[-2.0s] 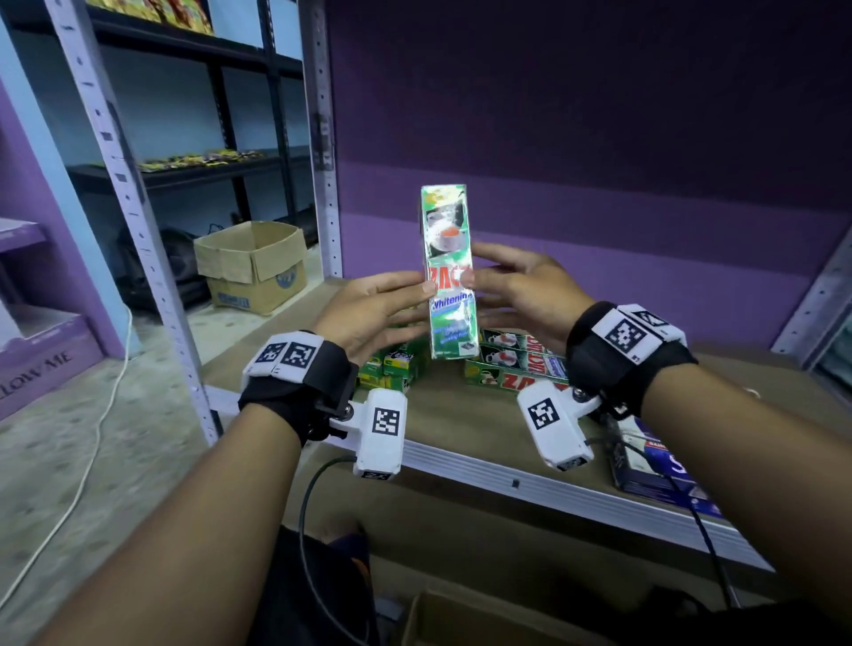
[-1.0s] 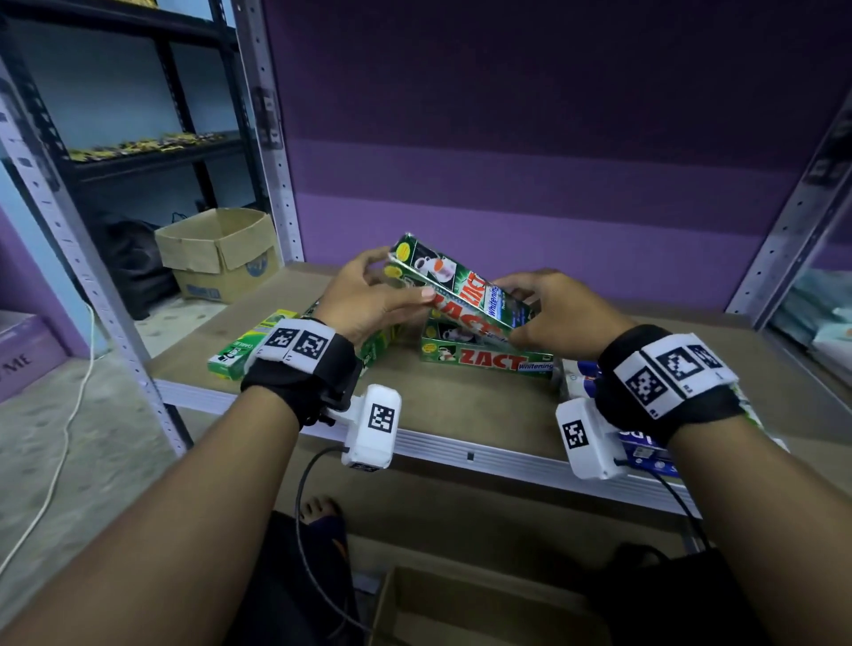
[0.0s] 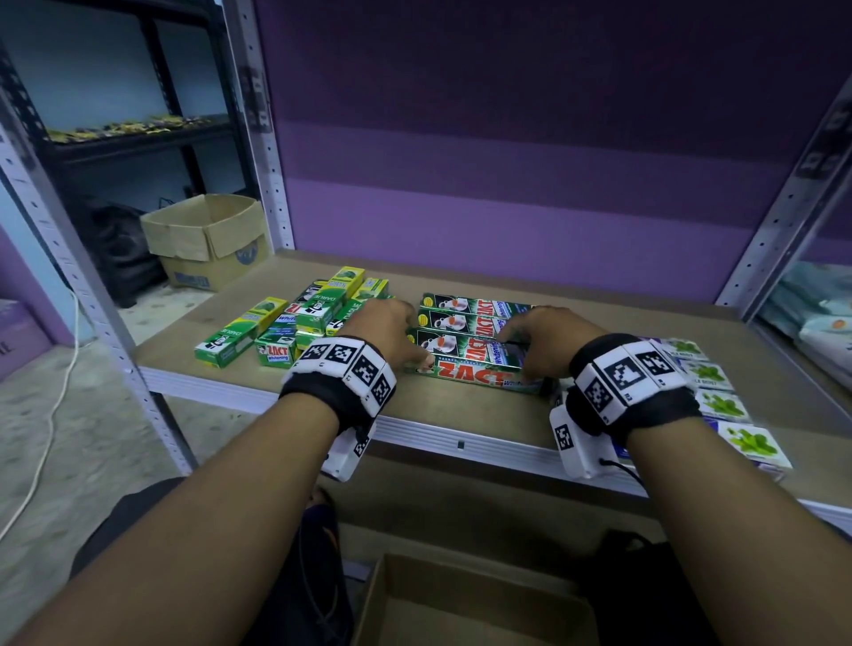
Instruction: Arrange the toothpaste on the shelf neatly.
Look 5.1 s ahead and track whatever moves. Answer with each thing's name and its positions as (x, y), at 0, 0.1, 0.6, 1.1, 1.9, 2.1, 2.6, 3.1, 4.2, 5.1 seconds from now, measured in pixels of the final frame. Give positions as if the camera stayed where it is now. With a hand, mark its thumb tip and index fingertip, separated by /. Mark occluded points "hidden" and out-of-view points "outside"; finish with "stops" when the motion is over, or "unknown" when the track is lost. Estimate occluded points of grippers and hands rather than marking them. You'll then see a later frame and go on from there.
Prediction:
green ZACT toothpaste boxes: (289, 324) (289, 324) (289, 324) (289, 324) (277, 305) (279, 288) (376, 224) (486, 250) (462, 283) (468, 398)
left hand: (430, 359)/(412, 325) (431, 344)/(417, 325) (332, 289)/(334, 285) (289, 342)/(276, 322) (263, 306)/(253, 301) (259, 294)/(247, 282) (322, 268)/(318, 227) (433, 314)/(433, 256) (446, 271)/(417, 254) (418, 406)/(401, 364)
right hand: (524, 366)/(501, 350) (514, 366)/(494, 343) (416, 360)/(400, 343) (359, 391)/(343, 377) (359, 397)/(347, 376) (358, 391)/(347, 382) (431, 236)/(433, 250) (510, 238)/(520, 219) (489, 353)/(498, 299) (508, 430)/(494, 380)

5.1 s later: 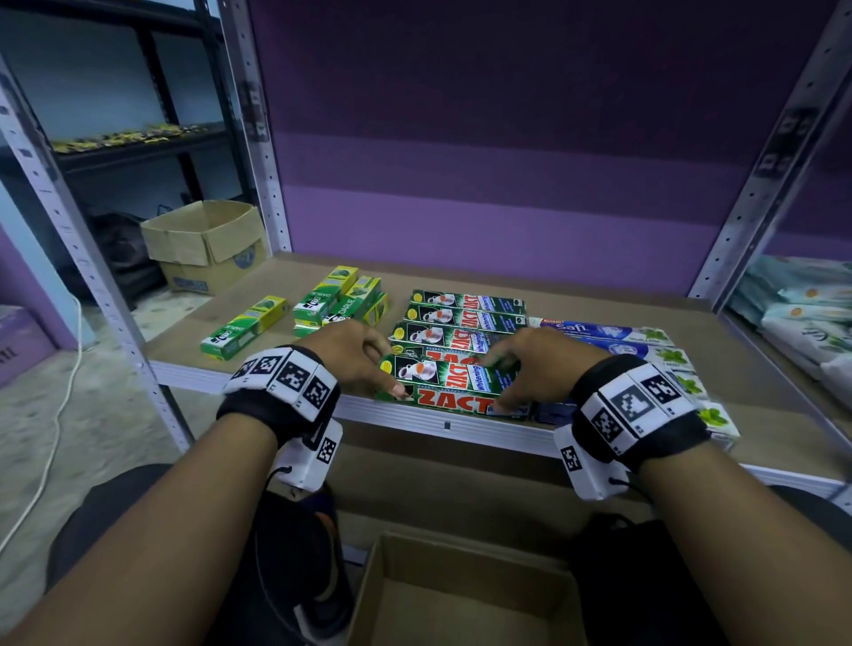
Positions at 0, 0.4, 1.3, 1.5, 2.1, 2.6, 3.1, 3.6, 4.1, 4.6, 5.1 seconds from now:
green and yellow Darlie toothpaste box: (326, 293) (326, 293) (326, 293) (326, 293) (326, 293) (326, 293) (326, 293) (327, 290) (329, 288) (291, 277) (240, 291)
green and yellow Darlie toothpaste box: (355, 300) (355, 300) (355, 300) (355, 300) (355, 300) (355, 300) (355, 300) (355, 300) (355, 300) (344, 312) (353, 323)
left hand: (406, 389)/(392, 353) (408, 383)/(400, 352) (409, 381)/(380, 360) (409, 387)/(373, 355) (427, 387)/(396, 342) (429, 383)/(400, 340) (430, 386)/(400, 332) (371, 297)/(367, 292) (335, 291)/(319, 281) (288, 284)/(277, 272) (238, 301)/(227, 293)
right hand: (488, 408)/(475, 365) (470, 317)/(471, 302) (468, 314)/(485, 299) (469, 316)/(486, 302) (468, 328)/(472, 303) (470, 325)/(476, 307) (463, 329)/(484, 316) (458, 321)/(474, 313) (410, 309)/(406, 306) (345, 300)/(350, 285) (338, 308)/(340, 303)

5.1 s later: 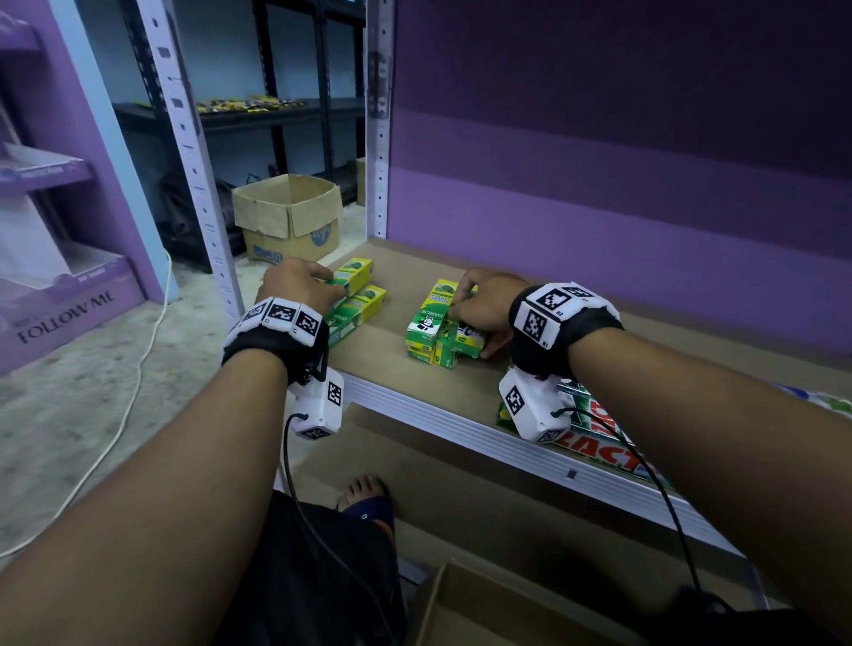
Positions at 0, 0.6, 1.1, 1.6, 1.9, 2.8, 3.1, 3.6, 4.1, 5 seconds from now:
green and yellow Darlie toothpaste box: (347, 277) (328, 294) hidden hidden hidden hidden hidden hidden hidden hidden
green and yellow Darlie toothpaste box: (469, 333) (378, 306) (329, 310) (336, 296) hidden hidden hidden hidden (325, 290) (325, 290)
green and yellow Darlie toothpaste box: (431, 314) (431, 314) (431, 314) (431, 314) (432, 310) (399, 287) (384, 283) (383, 285) hidden hidden
green and yellow Darlie toothpaste box: (421, 349) (421, 349) (421, 349) (421, 349) (421, 349) (421, 349) (421, 349) (421, 349) (421, 349) (450, 351)
green and yellow Darlie toothpaste box: (449, 356) (449, 356) (449, 356) (449, 356) (449, 356) (449, 356) (465, 336) (460, 339) (496, 337) (502, 309)
left hand: (344, 288)/(332, 277) (317, 302)/(314, 293) (297, 302)/(309, 294) (317, 279)/(325, 284) (383, 272)/(385, 272) (389, 303)/(390, 284) (370, 298)/(373, 281) (367, 300)/(372, 285) (423, 304)/(424, 299) (453, 355)/(430, 339)
right hand: (453, 313)/(453, 307) (370, 288)/(374, 278) (337, 292)/(334, 285) (396, 267)/(393, 268) (461, 273)/(453, 283) (503, 300)/(491, 308) (488, 310)/(474, 310) (459, 363)/(454, 330) (478, 335)/(478, 328) (494, 271)/(497, 263)

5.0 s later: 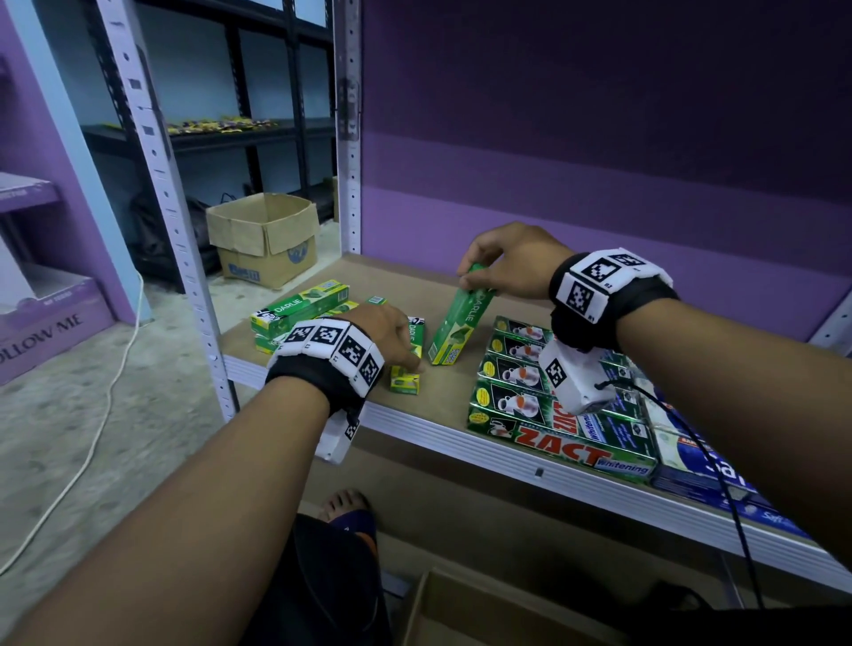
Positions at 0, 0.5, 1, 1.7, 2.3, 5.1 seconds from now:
green and yellow Darlie toothpaste box: (409, 356) (410, 361) (410, 362) (415, 358) (415, 358) (449, 330)
green and yellow Darlie toothpaste box: (461, 317) (454, 314) (453, 315) (442, 312) (402, 325) (445, 312)
left hand: (424, 364)/(402, 349) (388, 359)/(413, 334) (396, 359)/(423, 331) (381, 350)/(368, 313) (380, 354)/(364, 333) (408, 321)/(401, 314)
right hand: (459, 283)/(462, 274) (451, 307)/(467, 275) (446, 326)/(460, 305) (435, 315)/(437, 290) (412, 340)/(425, 324) (482, 314)/(481, 296)

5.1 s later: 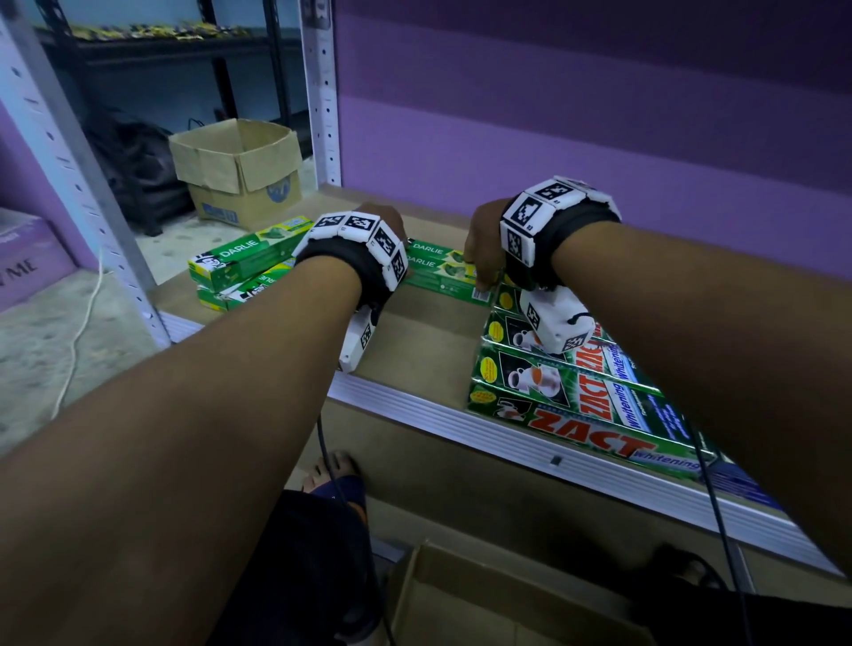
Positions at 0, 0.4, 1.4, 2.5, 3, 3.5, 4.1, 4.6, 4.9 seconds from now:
green and yellow Darlie toothpaste box: (253, 250) (253, 250) (258, 244) (261, 244) (261, 245) (267, 242) stops
green and yellow Darlie toothpaste box: (287, 264) (287, 264) (287, 264) (281, 308) (318, 308) (331, 255) (338, 254) (342, 237) (403, 265)
green and yellow Darlie toothpaste box: (446, 281) (444, 281) (410, 261) stops
green and yellow Darlie toothpaste box: (442, 258) (441, 259) hidden hidden hidden (424, 249) stops
left hand: (397, 269)/(387, 260) (417, 266)/(401, 259) (238, 241)/(235, 219) (244, 251)/(237, 236) (245, 251)/(239, 238) (252, 257)/(242, 240) (253, 255)/(244, 239) (259, 263)/(244, 239) (260, 264)/(246, 239)
right hand: (488, 260)/(487, 238) (474, 281)/(482, 257) (362, 261)/(336, 229) (295, 326)/(310, 284) (372, 317)/(340, 291) (369, 229)/(359, 202) (354, 234)/(359, 212) (357, 258)/(363, 222) (415, 283)/(408, 241)

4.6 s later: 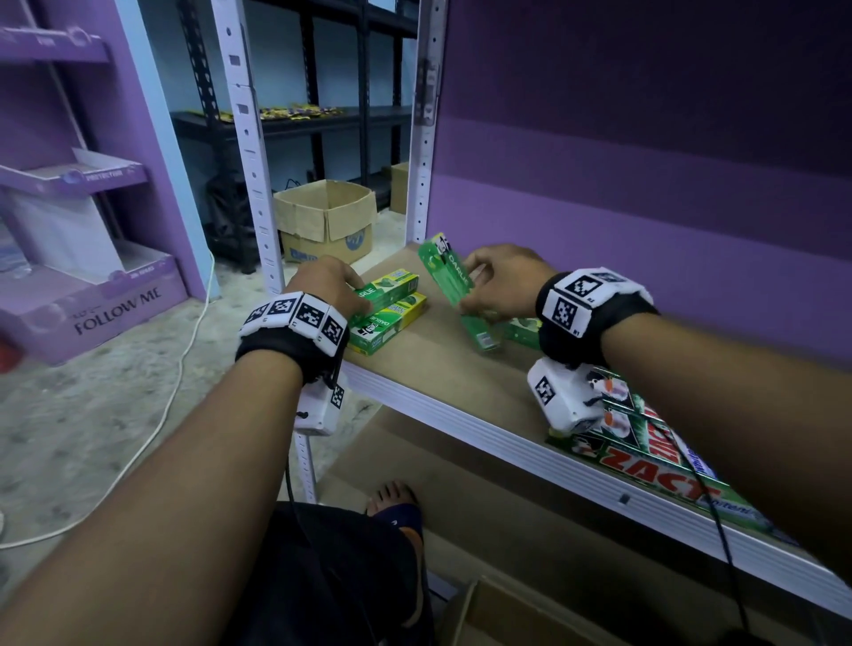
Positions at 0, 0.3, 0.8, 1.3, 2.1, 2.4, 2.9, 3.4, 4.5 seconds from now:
green and yellow Darlie toothpaste box: (382, 289) (383, 290) (389, 291) (396, 290) (455, 277) (482, 269) (493, 329) (498, 351) (501, 346)
green and yellow Darlie toothpaste box: (459, 293) (496, 316) (491, 335) (494, 334) (511, 332) stops
left hand: (373, 306)/(362, 287) (372, 307)/(362, 286) (377, 304)/(369, 283) (384, 301)/(376, 280) (437, 298)/(435, 269) (457, 291)/(465, 258) (454, 333)/(470, 306) (463, 346)/(478, 328) (456, 325)/(459, 320)
right hand: (454, 308)/(460, 279) (496, 330)/(491, 295) (496, 357)/(502, 326) (503, 355)/(513, 327) (509, 277)/(519, 290) (523, 269)/(522, 256) (528, 349)/(539, 326) (530, 375)/(539, 347) (539, 352)/(550, 335)

